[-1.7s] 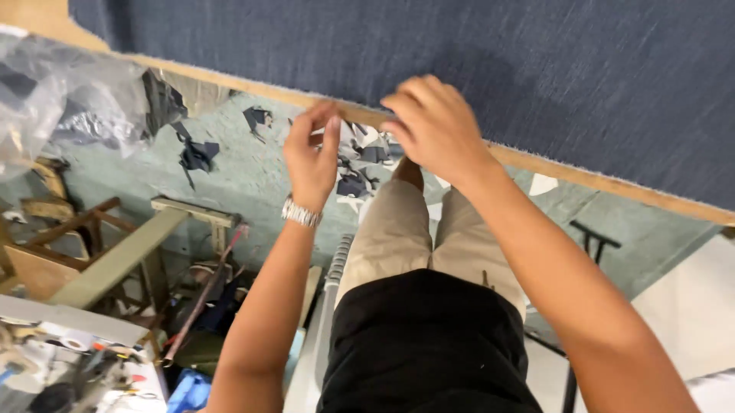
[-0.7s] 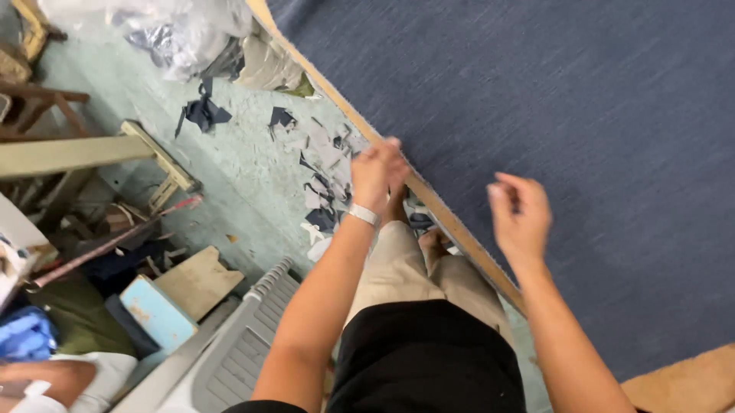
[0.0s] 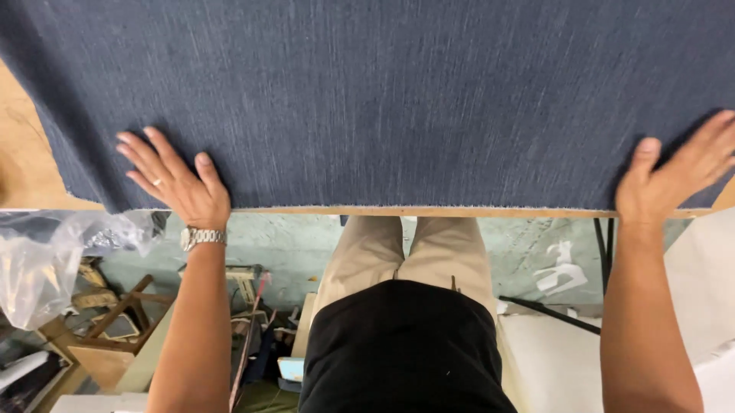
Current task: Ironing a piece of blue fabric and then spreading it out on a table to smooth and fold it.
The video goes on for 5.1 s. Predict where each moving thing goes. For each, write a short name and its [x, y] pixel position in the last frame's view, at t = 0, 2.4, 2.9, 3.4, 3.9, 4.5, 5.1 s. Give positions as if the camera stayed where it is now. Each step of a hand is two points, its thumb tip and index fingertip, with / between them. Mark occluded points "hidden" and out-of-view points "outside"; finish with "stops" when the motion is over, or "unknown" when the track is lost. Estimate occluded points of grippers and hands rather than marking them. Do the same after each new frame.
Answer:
dark blue fabric: [379, 98] [448, 19] [545, 24] [495, 63] [619, 27] outside outside
left hand: [194, 159]/[140, 134] outside [269, 88]/[222, 51] [198, 144]/[151, 127] [468, 94]/[476, 42] outside outside

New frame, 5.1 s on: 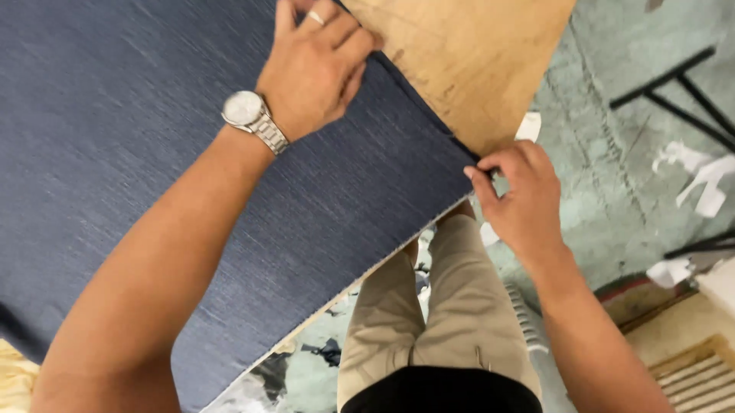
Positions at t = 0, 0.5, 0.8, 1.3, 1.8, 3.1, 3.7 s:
dark blue fabric: [161, 126] [160, 88] [163, 85] [194, 138] [185, 136] [130, 81] [170, 94]
left hand: [358, 60]/[372, 47] [350, 57]/[377, 46] [359, 49]/[369, 50] [274, 4]/outside outside outside outside
right hand: [468, 169]/[483, 171] [475, 184]/[489, 182] [480, 165]/[493, 156] [447, 170]/[450, 145] [395, 117]/[393, 83] [373, 78]/[365, 45] [385, 76]/[373, 42]

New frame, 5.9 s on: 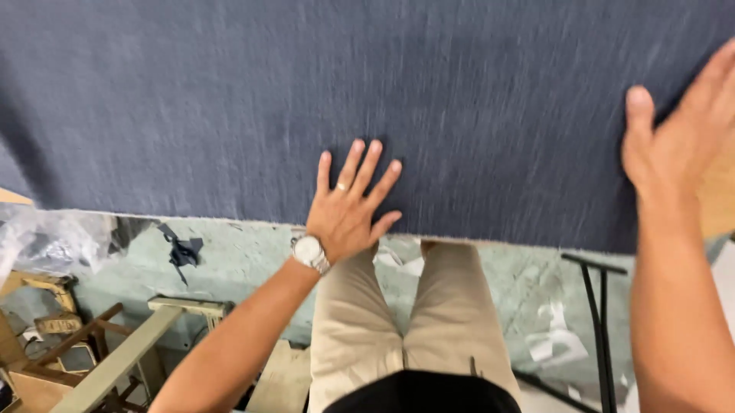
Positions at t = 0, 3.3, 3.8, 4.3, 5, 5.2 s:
dark blue fabric: [356, 103] [339, 90] [332, 93] [338, 92] [372, 88] [372, 88]
left hand: [399, 209]/[395, 157] [81, 99]/[39, 60] [93, 148]/[48, 116] [85, 127]/[36, 89] [147, 198]/[99, 185] [195, 214]/[151, 202]

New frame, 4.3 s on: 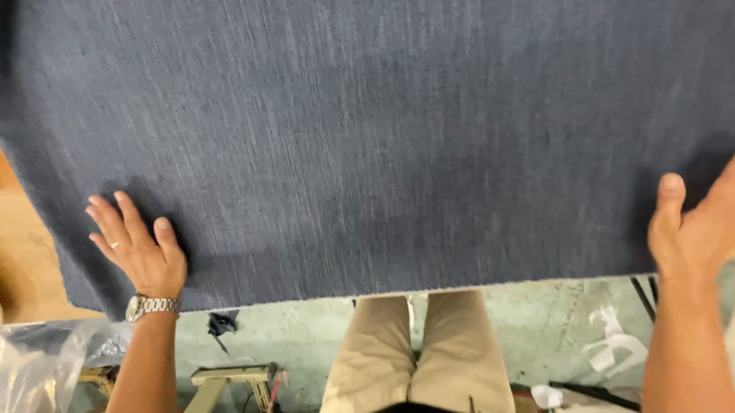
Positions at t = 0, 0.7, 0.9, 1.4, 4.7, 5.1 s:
dark blue fabric: [367, 143] [408, 139] [408, 139] [416, 62] [363, 174] [389, 164]
left hand: [157, 224]/[111, 198] [212, 278]/[167, 273] [258, 285]/[217, 281] [492, 207]/[496, 165] [150, 260]/[111, 243] [295, 308]/[262, 283]

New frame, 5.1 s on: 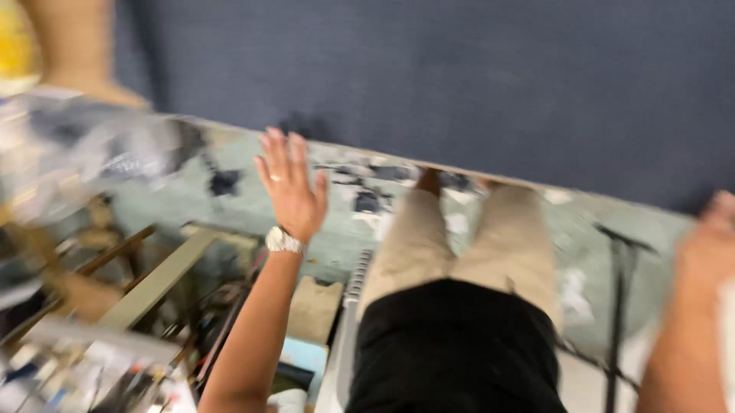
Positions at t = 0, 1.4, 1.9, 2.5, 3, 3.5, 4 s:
left hand: [323, 171]/[296, 135] [681, 237]/[695, 199] [703, 220]/[672, 192] [728, 214]/[684, 193] [712, 214]/[669, 192] [591, 207]/[560, 184] [518, 196]/[492, 162]
right hand: [727, 194]/[692, 237] outside outside outside outside outside outside/[731, 235]

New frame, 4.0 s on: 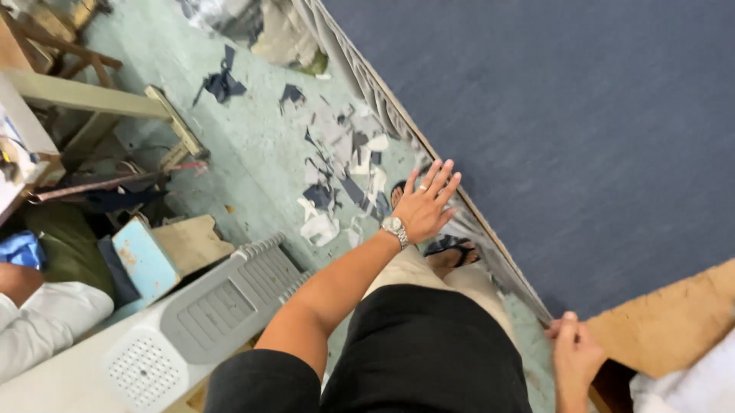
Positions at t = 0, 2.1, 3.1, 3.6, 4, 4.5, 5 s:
dark blue fabric: [586, 126] [484, 34] [502, 41] [485, 30] [470, 47] [462, 96] [462, 96]
left hand: [458, 205]/[460, 171] outside outside outside outside outside outside
right hand: [570, 312]/[550, 325] outside outside outside outside [490, 23]/[524, 5] [535, 269]/[556, 278]

